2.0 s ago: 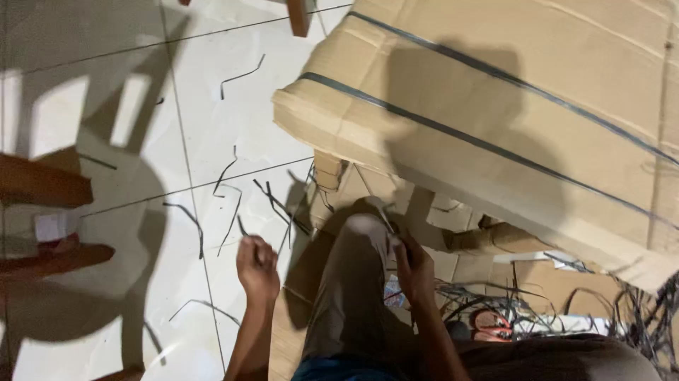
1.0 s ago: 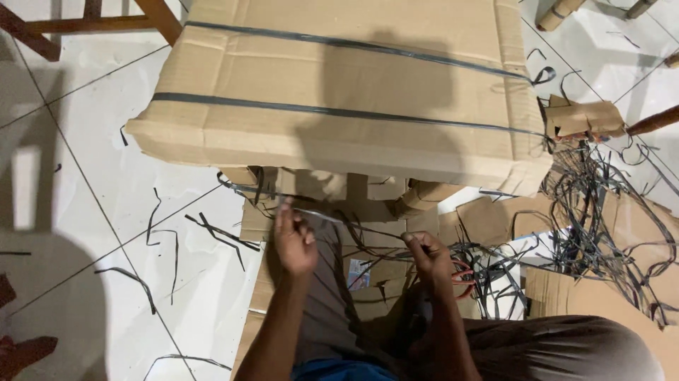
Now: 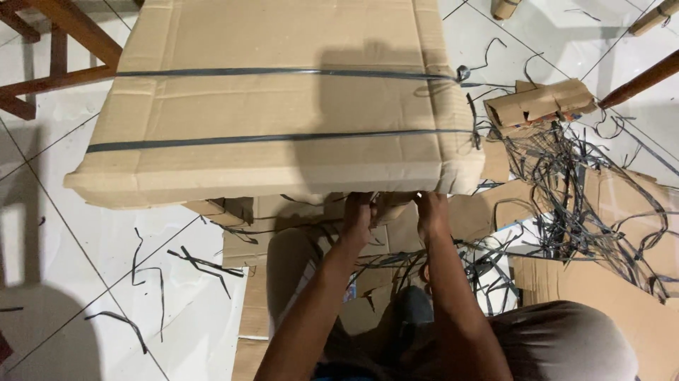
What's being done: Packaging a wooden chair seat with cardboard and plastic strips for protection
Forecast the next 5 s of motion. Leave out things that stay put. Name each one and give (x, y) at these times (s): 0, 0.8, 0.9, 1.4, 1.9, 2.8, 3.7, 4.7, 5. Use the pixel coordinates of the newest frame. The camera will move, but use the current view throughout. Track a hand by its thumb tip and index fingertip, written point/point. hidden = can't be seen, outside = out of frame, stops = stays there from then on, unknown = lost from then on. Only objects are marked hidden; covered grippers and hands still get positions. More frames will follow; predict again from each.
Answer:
black plastic strip: (373, 201) (343, 215) (338, 217) (309, 230) (209, 246) outside outside (282, 4) (286, 6)
left hand: (373, 191)/(377, 207) (365, 182)/(365, 186) (368, 190)/(369, 192) (279, 199)/(276, 201) (181, 229)/(180, 228) outside outside outside outside
right hand: (422, 201)/(417, 199) (409, 191)/(409, 197) (411, 184)/(408, 190) (489, 123)/(488, 120) (480, 99)/(481, 107) (496, 48)/(482, 31) (532, 10)/outside outside outside

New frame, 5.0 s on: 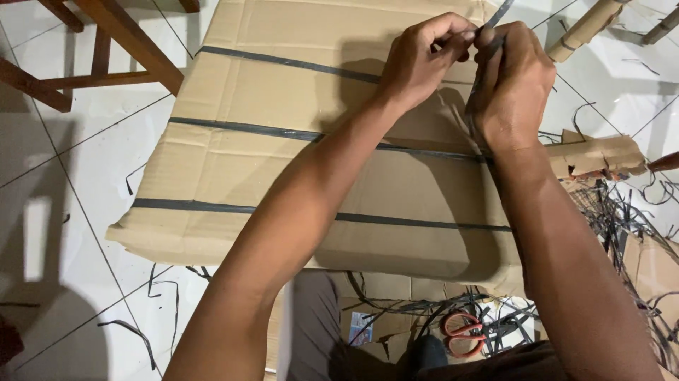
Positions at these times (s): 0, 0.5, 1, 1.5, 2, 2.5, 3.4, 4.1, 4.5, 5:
black plastic strip: (345, 73) (354, 62) (352, 54) (352, 72) (351, 72) (348, 72) (353, 74) (355, 67) (362, 57) (361, 57)
left hand: (471, 31)/(477, 42) (488, 41)/(490, 50) (484, 46)/(479, 48) (456, 35)/(455, 43) (469, 61)/(468, 70) (465, 70)/(465, 74) (499, 49)/(476, 79) (501, 45)/(490, 61) (473, 66)/(488, 57) (497, 80)/(535, 59)
right hand: (501, 38)/(490, 53) (508, 33)/(496, 67) (562, 33)/(539, 57) (577, 27)/(546, 41) (488, 56)/(482, 65) (481, 52)/(478, 58) (497, 67)/(510, 77) (506, 78)/(491, 82) (505, 79)/(503, 84) (519, 73)/(513, 84)

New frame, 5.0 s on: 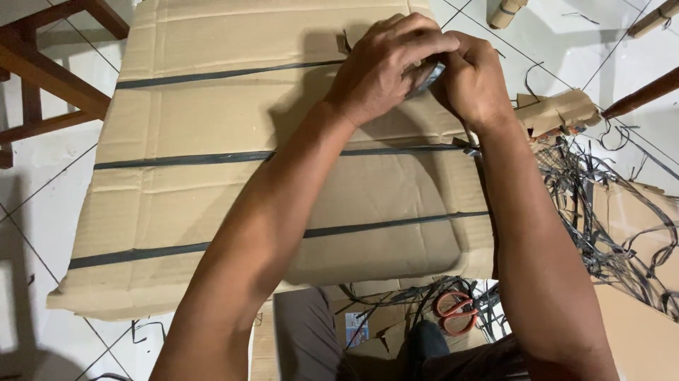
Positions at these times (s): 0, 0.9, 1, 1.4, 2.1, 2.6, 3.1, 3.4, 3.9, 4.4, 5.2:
black plastic strip: (286, 67) (290, 76) (290, 75) (287, 79) (279, 77) (279, 74) (273, 72) (274, 76) (272, 78) (272, 77) (284, 76)
left hand: (427, 68)/(456, 42) (443, 51)/(448, 64) (441, 52)/(446, 64) (438, 45)/(438, 63) (435, 60)/(432, 74) (452, 38)/(438, 62) outside/(368, 21) (422, 100)/(436, 56) (452, 27)/(443, 74) (453, 26)/(439, 79) (471, 32)/(473, 61)
right hand: (447, 57)/(444, 69) (465, 63)/(465, 61) (464, 65)/(464, 65) (450, 46)/(454, 73) (462, 52)/(456, 50) (456, 56)/(450, 54) (453, 59)/(444, 59) (452, 60)/(443, 60) (448, 54)/(448, 61) (455, 53)/(455, 62) (454, 74)/(452, 76)

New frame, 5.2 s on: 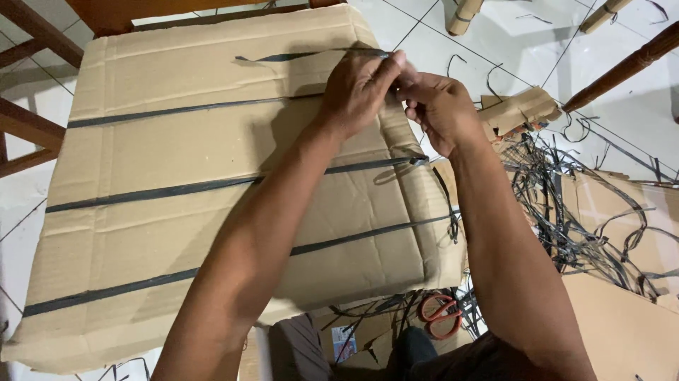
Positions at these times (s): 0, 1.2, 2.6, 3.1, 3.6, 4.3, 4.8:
left hand: (400, 51)/(412, 75) (386, 79)/(391, 62) (391, 84)/(393, 76) (393, 83)/(387, 80) (382, 75)/(373, 79) (388, 74)/(384, 66) (388, 68)/(388, 62)
right hand: (400, 88)/(398, 90) (411, 83)/(423, 81) (408, 90)/(399, 92) (409, 84)/(402, 84) (408, 99)/(403, 97) (408, 97)/(412, 94) (421, 108)/(412, 119)

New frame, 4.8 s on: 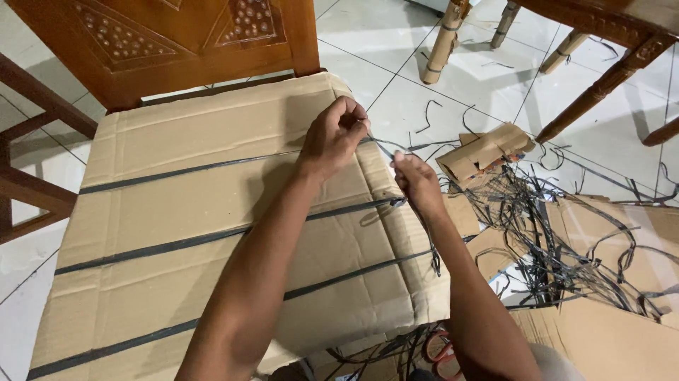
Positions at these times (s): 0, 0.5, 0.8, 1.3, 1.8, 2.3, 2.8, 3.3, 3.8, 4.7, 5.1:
black plastic strip: (228, 163) (232, 161) (233, 158) (231, 160) (233, 162) (242, 176) stops
left hand: (365, 124)/(365, 119) (366, 128)/(368, 118) (386, 124)/(391, 120) (374, 126)/(380, 119) (385, 139)/(391, 129) (409, 271)/(404, 262) (419, 363)/(423, 334) (378, 377)/(383, 370) (379, 380)/(382, 373) (377, 369)/(379, 361) (378, 374)/(377, 366)
right hand: (399, 154)/(393, 163) (422, 117)/(410, 129) (409, 102)/(399, 117) (391, 96)/(386, 111) (399, 147)/(394, 145) (420, 217)/(415, 214) (429, 273)/(426, 268) (434, 336)/(435, 331) (404, 353)/(403, 336) outside (426, 372)/(444, 357)

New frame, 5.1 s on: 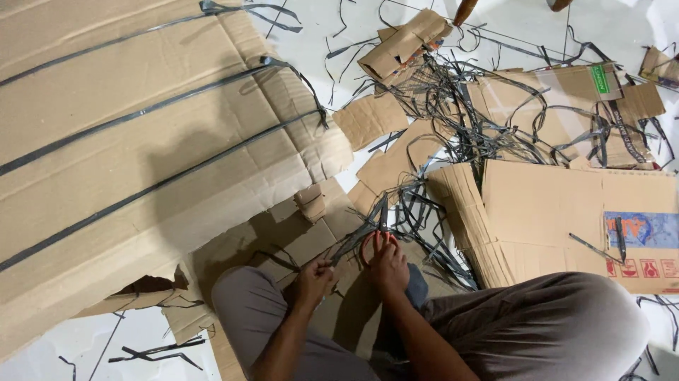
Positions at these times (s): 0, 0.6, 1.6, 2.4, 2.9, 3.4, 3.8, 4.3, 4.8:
red-handled scissors: (381, 233) (404, 229) (418, 236) stops
black plastic strip: (345, 247) (334, 248) (338, 246) (343, 250) (301, 286) (304, 290) (315, 289) (331, 248) (344, 240)
left hand: (334, 270)/(333, 266) (296, 256)/(295, 259) (338, 299)/(340, 298) (285, 245)/(295, 251) (280, 256)/(293, 256) (280, 257)/(295, 272) (292, 258)/(298, 268) (316, 245)/(328, 255) (254, 221)/(251, 234)
right hand: (376, 258)/(390, 241) (398, 236)/(404, 243) (360, 235)/(358, 218) (393, 233)/(397, 234) (317, 292)/(300, 279) (320, 293)/(314, 286) (341, 303)/(324, 291) (349, 243)/(351, 236) (470, 177)/(447, 181)

